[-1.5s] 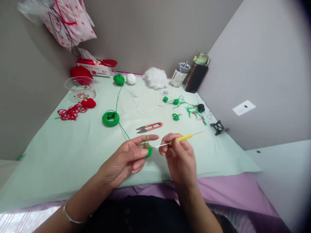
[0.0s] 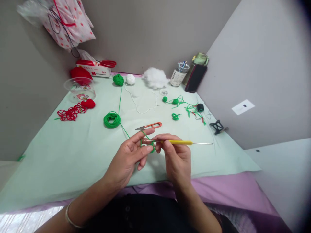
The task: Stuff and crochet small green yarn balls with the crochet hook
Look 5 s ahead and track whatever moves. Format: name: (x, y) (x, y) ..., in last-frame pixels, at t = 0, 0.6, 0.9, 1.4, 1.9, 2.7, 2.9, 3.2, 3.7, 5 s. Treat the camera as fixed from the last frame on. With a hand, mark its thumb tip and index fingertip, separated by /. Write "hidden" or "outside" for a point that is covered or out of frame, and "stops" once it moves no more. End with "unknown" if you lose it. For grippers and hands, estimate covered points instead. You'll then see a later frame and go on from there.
yellow-handled crochet hook: (180, 142) (181, 140) (182, 139) (188, 144) (192, 150) (192, 157) (180, 178) (173, 181) (183, 149) (150, 136)
small green crochet piece: (152, 147) (150, 144) (151, 144) (150, 147) (150, 146) (150, 146) (149, 145) (150, 146) (152, 148) (128, 140)
left hand: (156, 146)/(155, 130) (153, 143)/(153, 131) (153, 142)/(153, 133) (151, 143)/(154, 135) (149, 144)/(152, 135) (149, 144)/(151, 136) (150, 145)/(150, 134) (152, 145)/(150, 132) (155, 147)/(156, 133) (132, 131)/(129, 134)
right hand: (164, 141)/(158, 138) (168, 138)/(161, 138) (169, 138)/(163, 139) (170, 143)/(163, 143) (172, 146)/(165, 146) (168, 151)/(160, 150) (160, 157)/(152, 153) (155, 157)/(149, 150) (165, 145)/(158, 143) unknown

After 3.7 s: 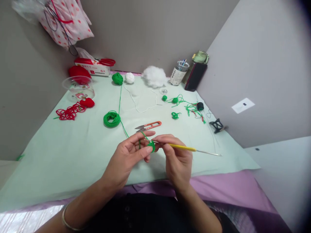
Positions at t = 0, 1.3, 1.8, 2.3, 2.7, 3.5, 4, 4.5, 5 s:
yellow-handled crochet hook: (183, 148) (149, 134) (123, 121) (121, 118) (123, 106) (148, 101) (150, 115) (141, 119) (139, 124)
small green crochet piece: (152, 147) (127, 139) (104, 130) (102, 127) (100, 114) (127, 106) (137, 115) stops
hollow-centred green yarn ball: (112, 119) (112, 119) (112, 119) (112, 119) (115, 122) (119, 88) stops
left hand: (155, 145)/(155, 132) (131, 130)/(128, 133) (105, 125)/(105, 123) (101, 123)/(101, 120) (100, 109)/(101, 107) (129, 98)/(126, 100) (141, 111)/(138, 110) (135, 108)/(132, 111) (136, 109)/(136, 110)

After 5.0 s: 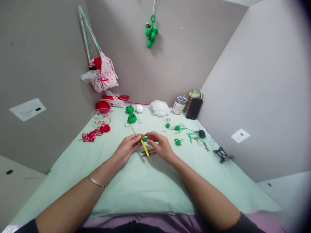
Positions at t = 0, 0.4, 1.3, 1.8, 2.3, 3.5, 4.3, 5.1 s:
yellow-handled crochet hook: (145, 148) (143, 153) (137, 154) (138, 153) (137, 153) (135, 156) (135, 155) (135, 157)
small green crochet piece: (144, 139) (144, 141) (145, 141) (146, 142) (145, 143) (145, 144) (146, 142) (146, 146)
left hand: (144, 136)/(144, 136) (144, 138)/(145, 138) (147, 142)/(144, 139) (148, 141)/(144, 140) (147, 141)/(145, 140) (147, 144)/(143, 143) (147, 143)/(145, 140) (147, 146)/(146, 144)
right hand: (147, 140)/(145, 136) (146, 139)/(148, 139) (147, 142)/(145, 144) (148, 141)/(147, 143) (146, 143)/(147, 144) (148, 144)/(146, 147) (149, 138)/(150, 140) (146, 138)/(148, 141)

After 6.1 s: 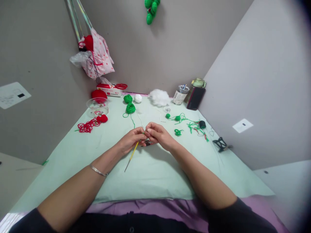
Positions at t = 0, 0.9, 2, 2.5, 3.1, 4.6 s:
small green crochet piece: (147, 138) (144, 131) (144, 133) (144, 136) (148, 136) (143, 133)
left hand: (149, 138)/(145, 136) (147, 131)/(142, 130) (146, 131)/(143, 130) (147, 132)/(141, 129) (150, 133)/(147, 134) (145, 129)/(143, 132)
right hand: (146, 129)/(149, 132) (147, 133)/(148, 133) (148, 127)/(150, 131) (146, 128)/(148, 133) (149, 125)/(149, 131) (145, 132)/(142, 133)

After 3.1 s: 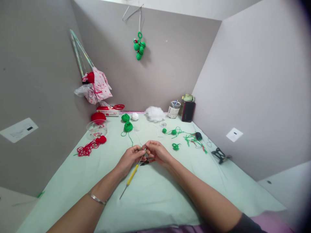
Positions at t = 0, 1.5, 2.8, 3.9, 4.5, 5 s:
small green crochet piece: (146, 154) (141, 152) (140, 151) (145, 150) (141, 151) (143, 153)
left hand: (147, 152)/(144, 153) (142, 148)/(140, 150) (140, 145)/(138, 149) (145, 153)/(145, 151) (143, 150)/(141, 150) (144, 151)/(141, 151)
right hand: (145, 144)/(146, 149) (143, 151)/(139, 152) (146, 146)/(146, 148) (146, 145)/(146, 146) (143, 151)/(141, 153) (144, 150)/(143, 152)

